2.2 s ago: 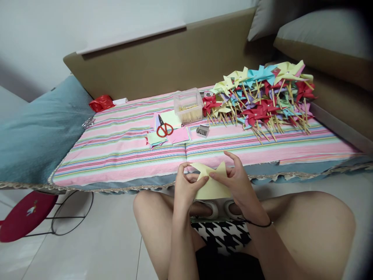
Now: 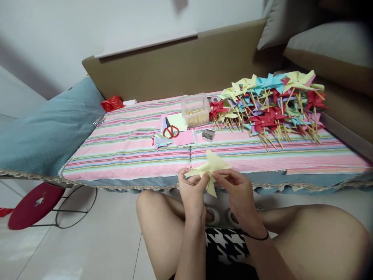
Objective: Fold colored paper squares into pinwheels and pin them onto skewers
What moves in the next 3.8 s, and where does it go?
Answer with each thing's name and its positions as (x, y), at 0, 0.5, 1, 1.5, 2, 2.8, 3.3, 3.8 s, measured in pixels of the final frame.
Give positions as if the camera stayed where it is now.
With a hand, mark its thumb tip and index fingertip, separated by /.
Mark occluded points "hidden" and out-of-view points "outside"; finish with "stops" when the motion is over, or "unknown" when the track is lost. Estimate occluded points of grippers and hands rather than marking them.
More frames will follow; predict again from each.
yellow paper pinwheel: (210, 170) (214, 169) (210, 171) (214, 188) (211, 186) (210, 184) stops
left hand: (209, 172)/(190, 171) (213, 172)/(193, 169) (206, 172)/(187, 170) (211, 185)/(191, 175) (210, 185)/(190, 175) (210, 183)/(190, 173) (210, 182)/(191, 172) (211, 177)/(195, 169)
right hand: (214, 175)/(215, 174) (216, 172)/(219, 173) (231, 167)/(230, 159) (230, 186)/(228, 189) (217, 186)/(212, 187) (213, 182)/(221, 158) (214, 182)/(223, 160) (215, 182)/(225, 162)

